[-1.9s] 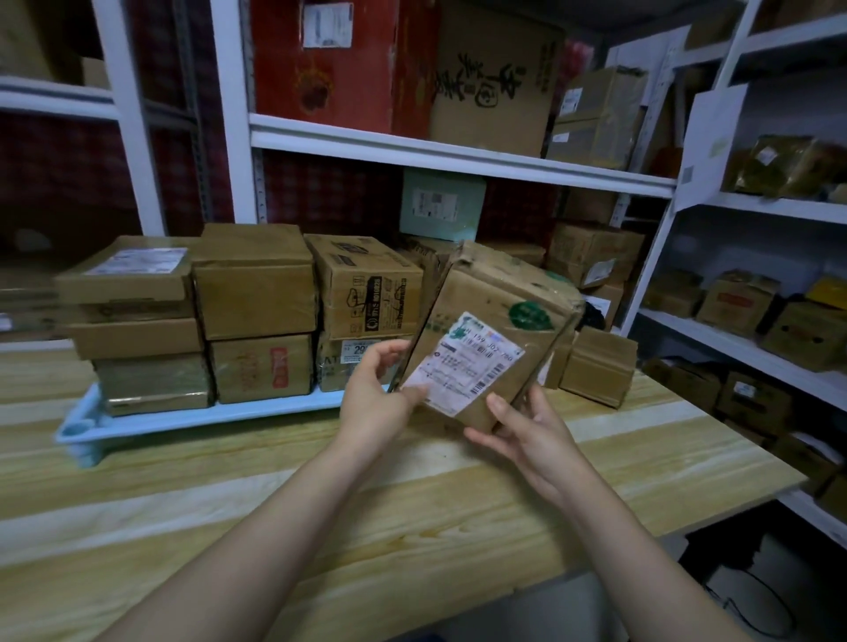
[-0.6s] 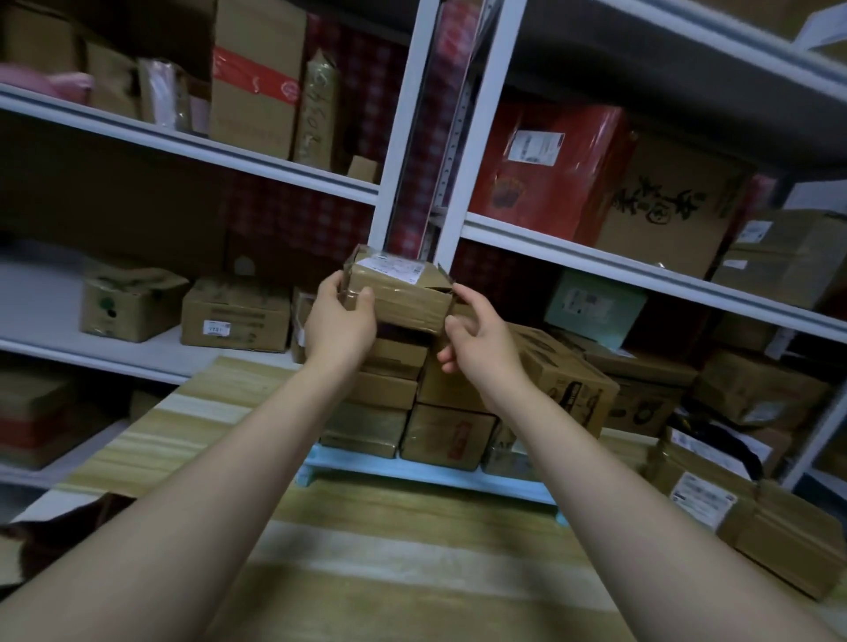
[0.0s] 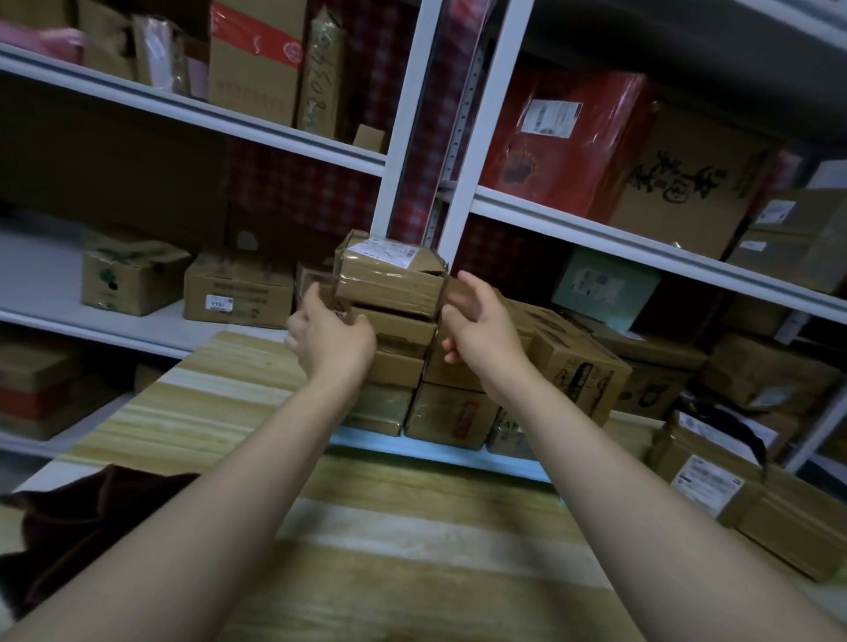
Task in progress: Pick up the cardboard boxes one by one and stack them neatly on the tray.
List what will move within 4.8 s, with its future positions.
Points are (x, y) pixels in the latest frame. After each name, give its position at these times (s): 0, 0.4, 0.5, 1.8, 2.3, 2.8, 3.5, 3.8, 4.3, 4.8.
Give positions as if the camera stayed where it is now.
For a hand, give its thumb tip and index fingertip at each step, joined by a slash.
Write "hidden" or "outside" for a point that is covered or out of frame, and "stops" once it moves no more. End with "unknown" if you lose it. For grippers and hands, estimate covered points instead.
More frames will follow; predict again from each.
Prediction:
plain brown cardboard box: (794, 522) (794, 522) (794, 522) (814, 502) (816, 508) (773, 521) (755, 492) (711, 500) (712, 496) (721, 505)
left hand: (357, 317)/(316, 286) (498, 427)/(508, 427) (547, 461)/(555, 460) (659, 513)/(626, 477) (678, 549)/(641, 509) (676, 569)/(644, 518) (661, 537)/(640, 507) (644, 480)/(650, 481) (643, 473)/(666, 498) (646, 471)/(664, 493)
right hand: (450, 305)/(463, 268) (585, 373)/(573, 361) (637, 412)/(623, 401) (788, 501)/(809, 484) (773, 513)/(828, 538) (775, 567)/outside (805, 533)/(786, 529) (762, 520)/(727, 528) (751, 544)/(724, 528) (771, 529)/(733, 510)

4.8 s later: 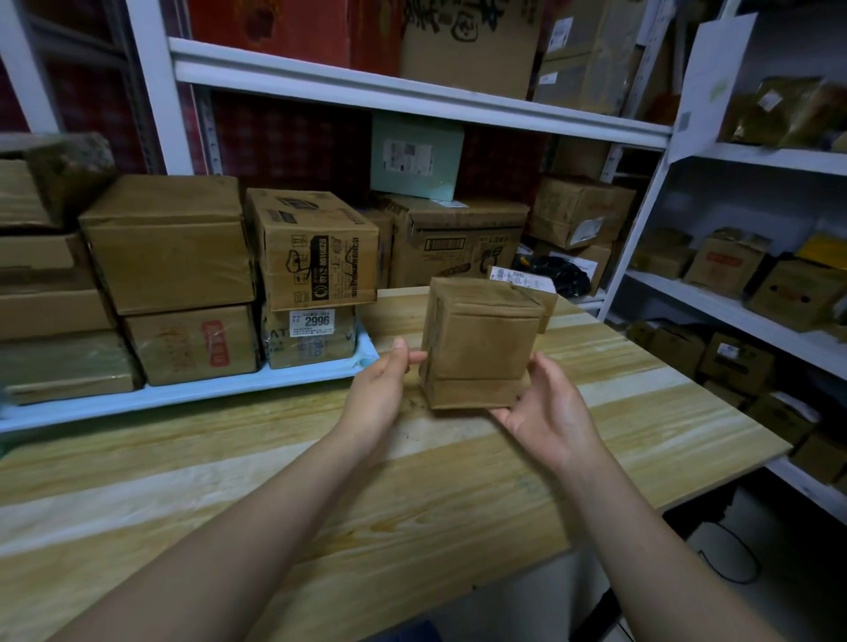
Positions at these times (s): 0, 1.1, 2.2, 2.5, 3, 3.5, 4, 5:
plain brown cardboard box: (479, 343) (469, 353) (454, 337) (448, 330) (454, 381) (431, 360) (398, 220) (146, 153)
left hand: (397, 335)/(429, 350) (409, 359)/(414, 365) (399, 358)/(386, 352) (390, 339)/(396, 353) (401, 319)/(415, 340) (374, 313)/(386, 326) (332, 401)/(333, 393) (227, 466)/(255, 427)
right hand: (520, 350)/(498, 344) (521, 347)/(501, 344) (497, 349)/(477, 333) (497, 352)/(481, 339) (490, 360)/(474, 356) (467, 362)/(445, 351) (449, 230)/(431, 241) (193, 148)/(240, 145)

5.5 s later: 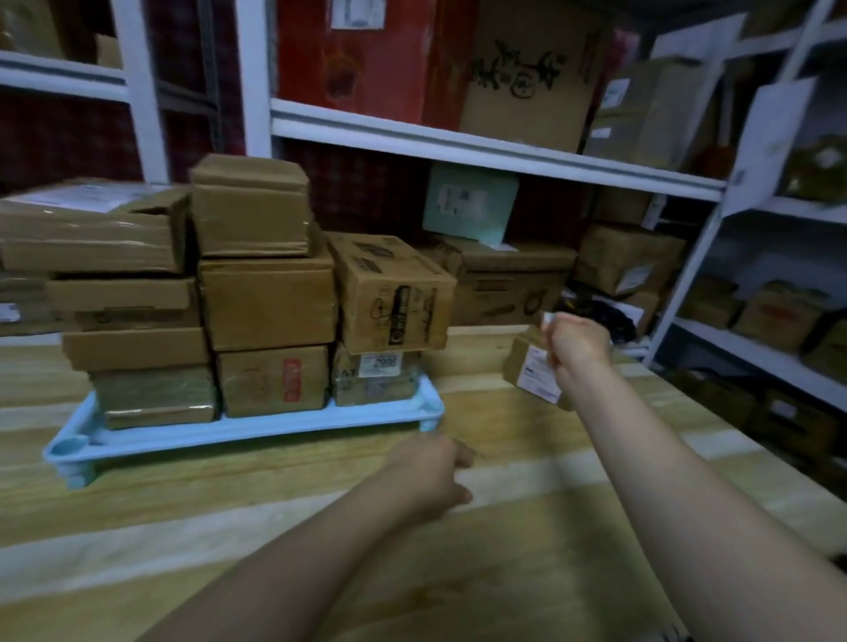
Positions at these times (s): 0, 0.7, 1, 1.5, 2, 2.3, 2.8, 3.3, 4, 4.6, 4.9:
small taped box with wraparound label: (536, 368) (556, 366) (557, 365) (553, 394) (550, 405) (548, 400) (538, 404) (539, 404) (535, 417) (542, 410) (527, 412)
left hand: (473, 490)/(474, 451) (514, 484)/(499, 447) (514, 486)/(500, 443) (517, 481)/(499, 445) (489, 407)/(483, 379) (489, 396)/(488, 375) (458, 367)/(473, 369) (490, 386)/(480, 384) (462, 412)/(474, 397) (497, 416)/(500, 399) (473, 436)/(480, 397)
right hand: (555, 329)/(548, 316) (555, 383)/(582, 354) (560, 374)/(587, 367) (597, 397)/(584, 412) (616, 412)/(563, 432) (615, 415)/(556, 429) (598, 411)/(568, 407) (592, 430)/(581, 402) stops

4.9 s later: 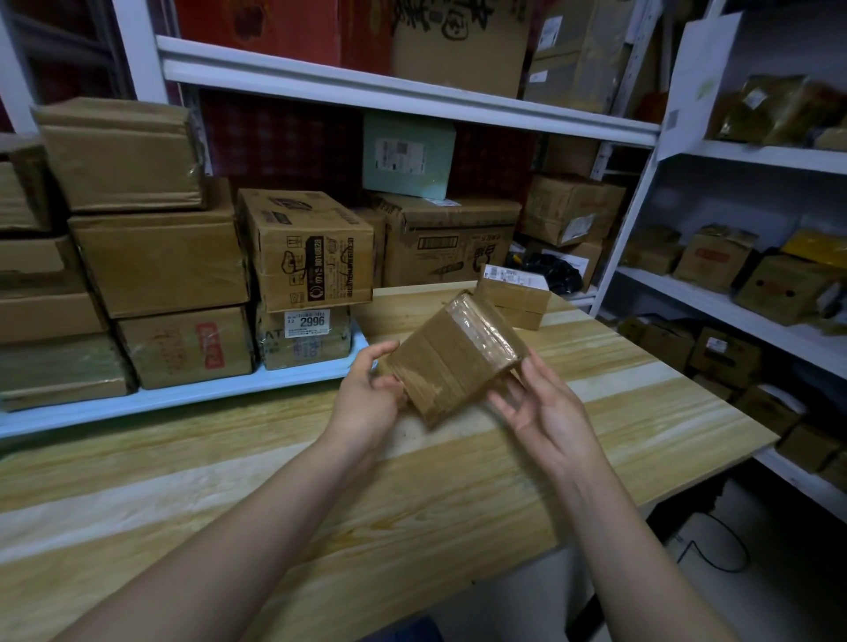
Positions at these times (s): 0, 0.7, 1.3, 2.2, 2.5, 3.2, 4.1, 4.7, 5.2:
small taped box with wraparound label: (454, 357) (438, 371) (432, 306) (273, 153) (280, 174) stops
left hand: (398, 384)/(403, 345) (401, 353)/(385, 352) (366, 396)/(359, 382) (280, 452)/(292, 406) (277, 452)/(291, 407) (277, 453)/(291, 407) (438, 418)/(437, 385) (491, 326)/(469, 295) (491, 324)/(474, 282)
right hand: (514, 366)/(510, 346) (505, 354)/(464, 366) (483, 316)/(467, 315) (291, 119)/(303, 146) (298, 133)/(314, 160) (327, 180)/(335, 173) (515, 323)/(507, 310) (540, 314)/(557, 309) (532, 299)/(543, 298)

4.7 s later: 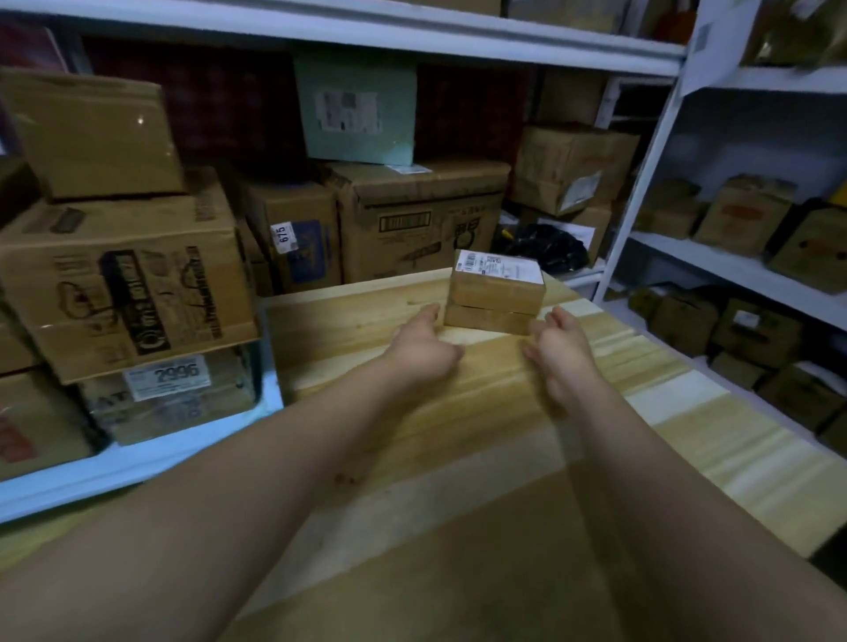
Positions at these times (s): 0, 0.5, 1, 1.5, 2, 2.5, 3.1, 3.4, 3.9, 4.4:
small stained box with barcode and label: (494, 293) (482, 294) (479, 295) (477, 307) (484, 323) (350, 392) (354, 428) (358, 408) (363, 389) (343, 442)
left hand: (463, 344)/(434, 299) (463, 339)/(441, 279) (460, 394)/(419, 360) (451, 399)/(421, 355) (400, 369)/(379, 316) (257, 381)/(244, 291) (219, 372)/(222, 313) (229, 382)/(243, 338) (244, 397)/(262, 360) (208, 390)/(228, 354)
right hand: (532, 320)/(556, 307) (519, 302)/(536, 295) (492, 303)/(548, 278) (477, 315)/(518, 285) (519, 343)/(504, 353) (470, 394)/(400, 410) (458, 421)/(424, 425) (450, 428)/(421, 417) (482, 404)/(449, 391) (450, 420)/(410, 415)

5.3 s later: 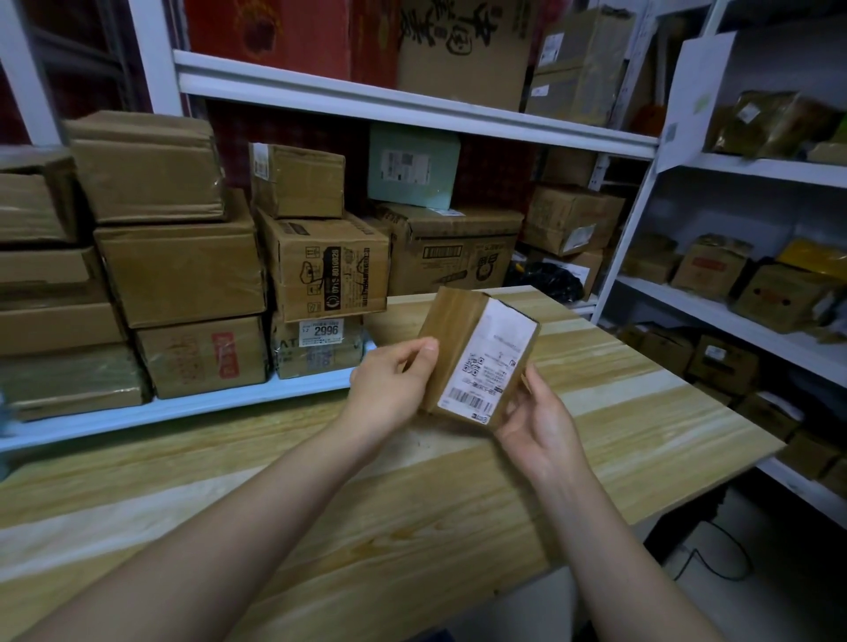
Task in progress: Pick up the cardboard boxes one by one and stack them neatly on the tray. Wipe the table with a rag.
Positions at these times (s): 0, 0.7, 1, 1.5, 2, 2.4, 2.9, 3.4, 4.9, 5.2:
small stained box with barcode and label: (478, 357) (474, 358) (476, 335) (477, 342) (470, 350) (453, 331) (430, 237) (310, 171) (237, 194) (237, 194)
left hand: (439, 335)/(442, 338) (433, 333)/(434, 340) (427, 373)/(433, 320) (409, 344)/(419, 335) (415, 310)/(445, 343) (403, 310)/(420, 325) (364, 326)/(370, 321) (345, 459)/(340, 431) outside outside
right hand: (520, 359)/(500, 352) (520, 362)/(498, 358) (535, 354)/(505, 353) (495, 369)/(499, 361) (503, 375)/(508, 343) (503, 356)/(461, 366) (500, 259)/(476, 275) (387, 180)/(390, 198) outside outside

